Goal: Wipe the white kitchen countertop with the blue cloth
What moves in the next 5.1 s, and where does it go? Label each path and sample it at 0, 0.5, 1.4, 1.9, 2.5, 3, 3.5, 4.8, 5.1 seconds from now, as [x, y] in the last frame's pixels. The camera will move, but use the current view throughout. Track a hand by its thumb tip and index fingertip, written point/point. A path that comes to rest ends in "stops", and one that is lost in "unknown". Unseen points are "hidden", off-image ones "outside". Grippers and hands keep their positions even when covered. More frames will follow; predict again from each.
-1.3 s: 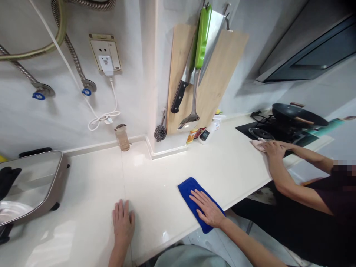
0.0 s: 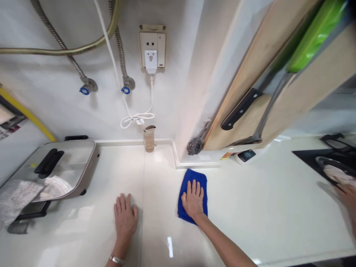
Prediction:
blue cloth: [193, 195] [170, 215] [221, 236] [221, 205] [188, 201] [164, 184] [145, 203] [189, 246] [176, 255]
left hand: [132, 207]/[128, 196] [133, 206]/[128, 196] [118, 205]/[115, 196] [118, 207]/[113, 198] [117, 209]/[113, 198] [118, 210]/[114, 198] [118, 211]/[114, 200] [120, 209]/[116, 198] [120, 208]/[116, 198]
right hand: [185, 194]/[189, 182] [161, 220]/[158, 201] [216, 236]/[207, 218] [214, 205]/[212, 190] [180, 199]/[183, 186] [158, 186]/[158, 174] [136, 209]/[135, 193] [194, 258]/[174, 248] outside/[159, 258]

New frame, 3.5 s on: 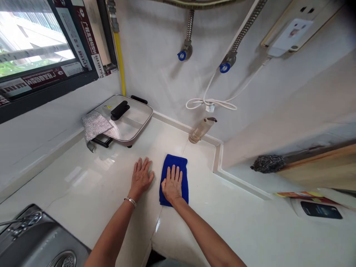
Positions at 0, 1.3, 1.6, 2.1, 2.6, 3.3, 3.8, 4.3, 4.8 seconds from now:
blue cloth: [174, 180] [203, 241] [189, 239] [168, 203] [195, 194] [205, 227] [199, 189] [202, 169] [204, 156]
right hand: [164, 180]/[169, 167] [203, 253]/[188, 232] [188, 252]/[173, 229] [161, 206]/[157, 192] [189, 194]/[188, 180] [198, 227]/[195, 209] [193, 188]/[192, 175] [196, 166]/[198, 156] [198, 154]/[202, 146]

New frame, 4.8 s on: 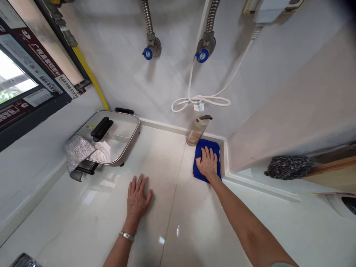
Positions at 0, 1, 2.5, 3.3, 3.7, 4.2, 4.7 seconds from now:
blue cloth: [207, 160] [182, 188] [178, 252] [187, 265] [195, 229] [187, 184] [176, 161]
left hand: [149, 190]/[147, 178] [147, 191]/[146, 179] [125, 204]/[121, 192] stops
right hand: [200, 159]/[203, 149] [173, 189]/[171, 174] [172, 259]/[159, 237] outside/[168, 253] [188, 229]/[179, 211] [179, 184]/[178, 170] [169, 161]/[170, 150]

